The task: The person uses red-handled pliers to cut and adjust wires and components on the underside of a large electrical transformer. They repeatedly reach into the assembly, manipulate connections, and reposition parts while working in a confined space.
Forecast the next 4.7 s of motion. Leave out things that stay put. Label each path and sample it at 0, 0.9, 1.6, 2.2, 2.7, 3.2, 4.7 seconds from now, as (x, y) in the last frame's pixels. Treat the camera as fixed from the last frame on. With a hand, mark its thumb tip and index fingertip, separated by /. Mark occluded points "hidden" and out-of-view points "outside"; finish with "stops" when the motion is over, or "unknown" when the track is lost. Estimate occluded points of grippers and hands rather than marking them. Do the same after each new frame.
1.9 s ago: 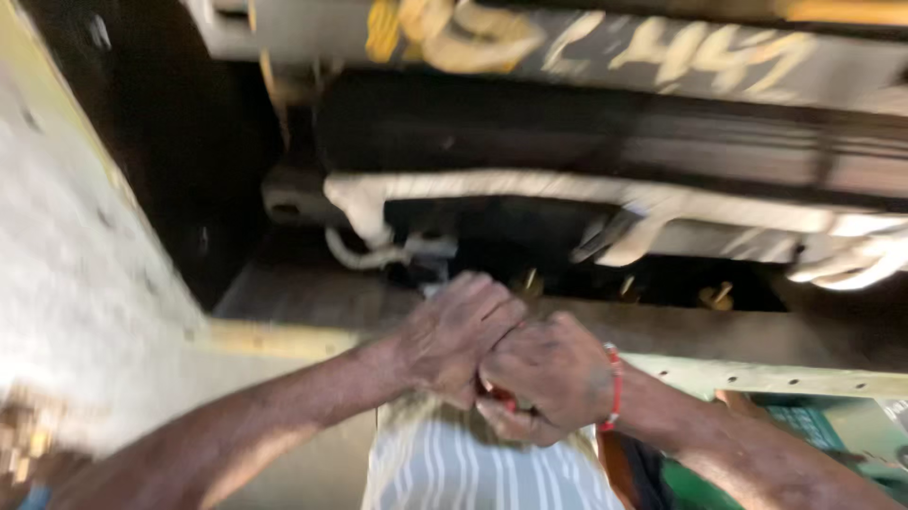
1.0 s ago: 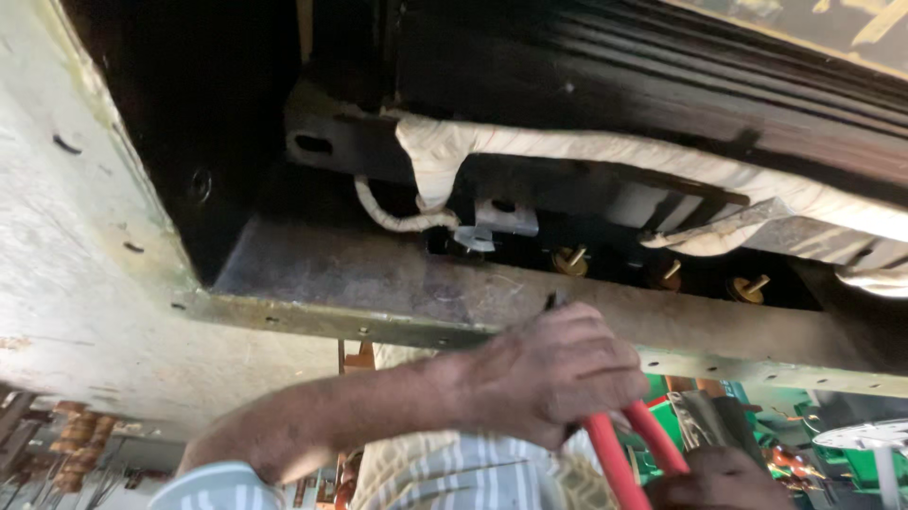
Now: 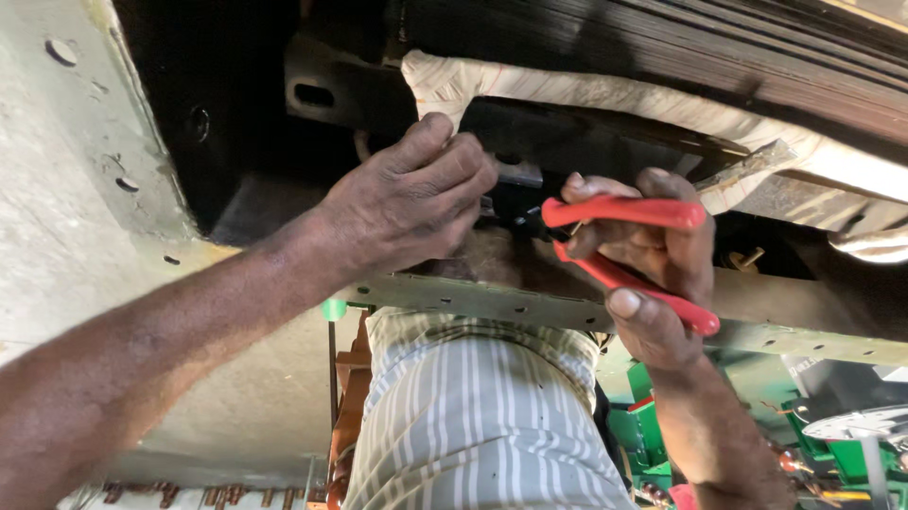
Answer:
red-handled pliers: (596, 244) (581, 214) (578, 248) (626, 229) (607, 244) (584, 250) (592, 246)
short curved cloth-wrapped lead wire: (363, 147) hidden hidden (409, 185) (402, 201) (378, 195) (374, 193)
left hand: (435, 185)/(440, 183) (454, 207)/(460, 196) (467, 203)/(493, 188) (494, 281)/(482, 222) (445, 342)/(441, 234) (411, 315)/(426, 268) (413, 309)/(414, 274)
right hand: (615, 297)/(650, 173) (599, 246)/(635, 144) (611, 312)/(650, 203) (657, 302)/(710, 198) (633, 295)/(633, 282) (610, 304)/(612, 277) (600, 307)/(617, 237)

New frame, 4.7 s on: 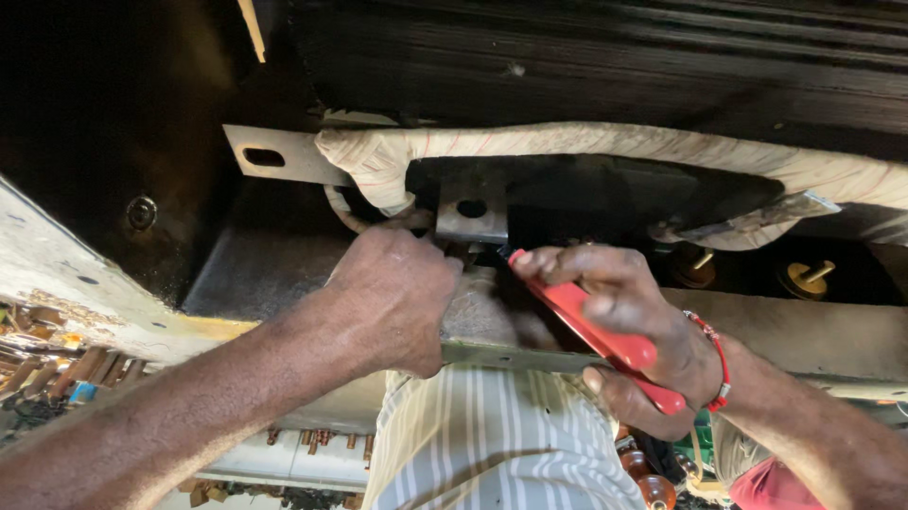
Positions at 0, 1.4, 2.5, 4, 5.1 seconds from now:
red-handled pliers: (570, 306) (552, 308) (654, 302) (493, 277) (443, 307)
left hand: (404, 344)/(409, 305) (425, 364)/(399, 308) (428, 372)/(392, 325) (387, 348)/(404, 269) (428, 394)/(417, 234)
right hand: (587, 366)/(585, 312) (565, 364)/(578, 345) (640, 341)/(716, 244) (481, 334)/(668, 268) (402, 399)/(492, 326)

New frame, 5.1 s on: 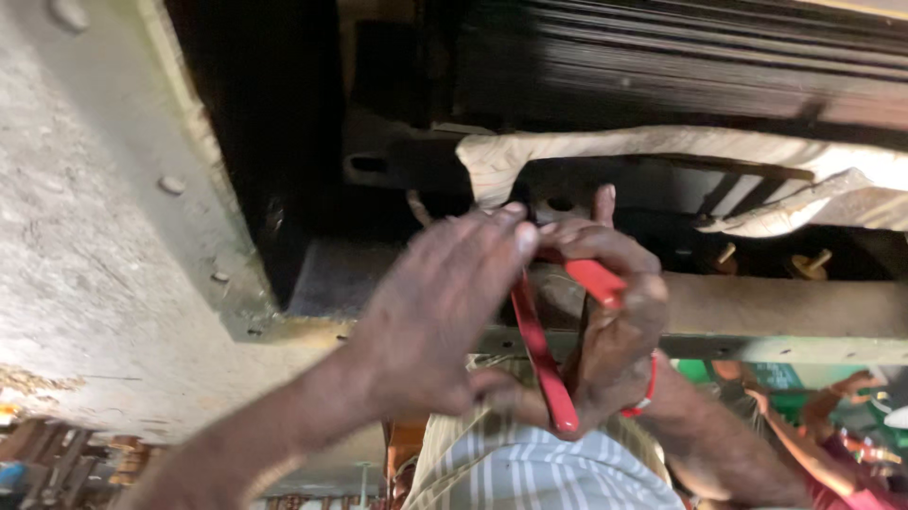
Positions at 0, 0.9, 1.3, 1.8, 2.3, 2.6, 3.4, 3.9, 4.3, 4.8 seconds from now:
red-handled pliers: (546, 290) (529, 383) (494, 333) (597, 307) (591, 303) (557, 300) (471, 327) (622, 311) (604, 277) (552, 282)
short curved cloth-wrapped lead wire: (423, 215) (423, 215) (423, 215) (423, 215) (423, 215) (423, 215) (423, 215) (423, 215) (453, 235) (449, 233)
left hand: (505, 390)/(512, 229) (529, 388)/(554, 282) (487, 378)/(512, 286) (578, 348)/(598, 313) (592, 341)/(573, 306) (587, 338)/(542, 305) (579, 402)/(470, 335) (607, 403)/(590, 312) (424, 250)/(389, 237) (428, 244)/(391, 206)
right hand: (513, 380)/(662, 271) (480, 387)/(512, 372) (459, 400)/(486, 368) (648, 334)/(625, 279) (649, 350)/(626, 306) (592, 343)/(576, 305) outside/(462, 405) (579, 407)/(610, 283) (615, 387)/(709, 247) (530, 382)/(659, 267)

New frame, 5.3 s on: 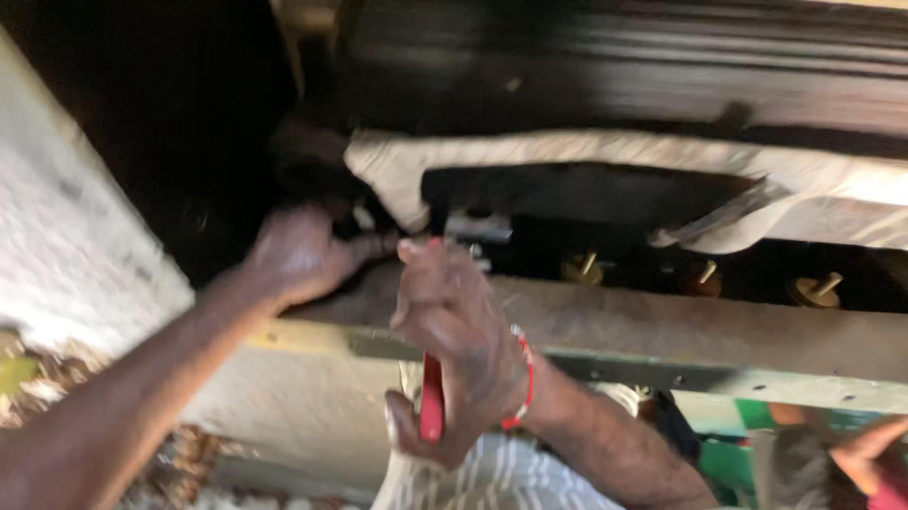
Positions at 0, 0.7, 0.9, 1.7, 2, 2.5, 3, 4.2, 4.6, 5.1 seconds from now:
red-handled pliers: (431, 354) (452, 328) (420, 314) (417, 316) (451, 383) (601, 302) (546, 260) (525, 255) (583, 306) (822, 457)
short curved cloth-wrapped lead wire: (372, 227) (366, 238) (356, 233) (381, 236) (375, 229) (385, 240) (389, 242) (391, 240) (387, 241) (380, 246)
left hand: (389, 243)/(351, 216) (381, 245)/(315, 244) (334, 278)/(280, 283) (390, 366)/(382, 244) (403, 374)/(398, 244) (404, 354)/(414, 263) (390, 363)/(416, 292) (403, 365)/(412, 312) (393, 369)/(418, 302) (412, 351)/(460, 250)
right hand: (406, 390)/(399, 330) (409, 381)/(405, 337) (335, 377)/(385, 310) (396, 382)/(439, 297) (476, 430)/(490, 378) (663, 339)/(698, 333) (569, 288)/(576, 303) (569, 234)/(599, 228) (663, 298)/(687, 303) outside

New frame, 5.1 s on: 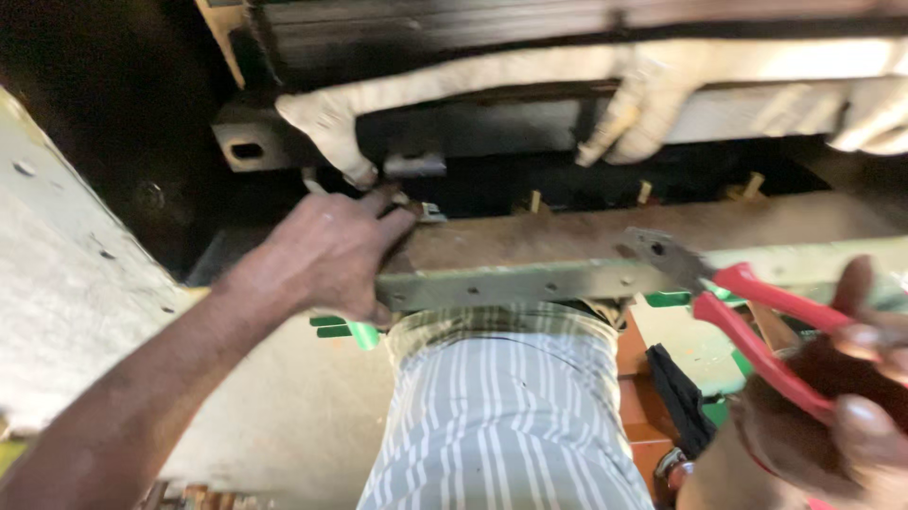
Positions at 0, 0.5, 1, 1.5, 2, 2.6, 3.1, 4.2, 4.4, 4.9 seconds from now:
red-handled pliers: (752, 312) (781, 378) (798, 455) (719, 407) (687, 255) (709, 260) hidden hidden hidden hidden
short curved cloth-wrapped lead wire: (324, 190) (345, 205) stops
wrapped lead wire with bare flat metal end: (613, 120) (613, 120) (594, 142) (544, 106) (534, 128) (523, 154) (516, 165) hidden hidden (502, 176)
left hand: (385, 312)/(415, 210) (397, 260)/(363, 166) (590, 76)/(638, 33) (556, 62)/(552, 44) (510, 103)/(512, 75) (484, 165)/(478, 153) (479, 172)/(466, 172) (501, 206)/(495, 178) (492, 202)/(484, 188) (484, 197)/(479, 184)
right hand: (815, 406)/(863, 405) (899, 434)/outside (874, 483)/(900, 461) (820, 448)/(831, 430) (770, 279)/(761, 266) (749, 245)/(726, 214) (696, 257)/(712, 237) (527, 210)/(507, 180) (511, 200)/(493, 188) (522, 206)/(514, 176)

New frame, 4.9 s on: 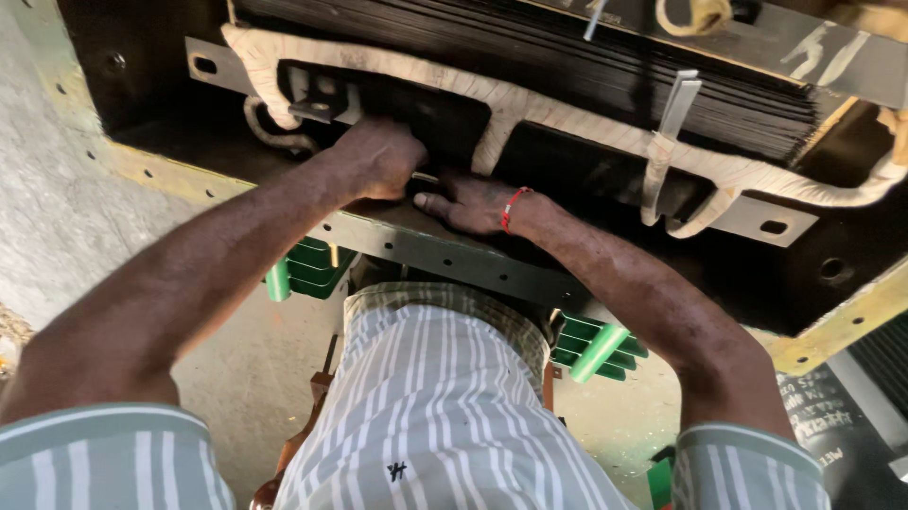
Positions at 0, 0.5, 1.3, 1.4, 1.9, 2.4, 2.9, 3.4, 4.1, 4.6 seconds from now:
red-handled pliers: hidden hidden hidden hidden hidden (577, 267) (565, 276) (513, 355) (534, 334) (536, 350)
wrapped lead wire with bare flat metal end: (423, 177) (427, 176) (434, 173) (433, 170) (449, 138) (446, 154) (440, 158) (452, 164) (428, 194) (435, 187)
left hand: (398, 185)/(401, 175) (441, 198)/(437, 195) (369, 158)/(393, 119) (378, 152)/(394, 129) (414, 119)/(409, 115) (429, 149)/(441, 142) (436, 146)/(443, 134) (410, 150)/(415, 141) (368, 198)/(379, 187) (398, 181)/(411, 174)
right hand: (427, 204)/(439, 186) (456, 236)/(453, 181) (512, 259)/(523, 214) (565, 291)/(571, 271) (560, 292)/(566, 283) (596, 263)/(587, 254) (596, 294)/(590, 296) (511, 376)/(518, 393) (551, 397)/(581, 400) (549, 393)/(578, 415)

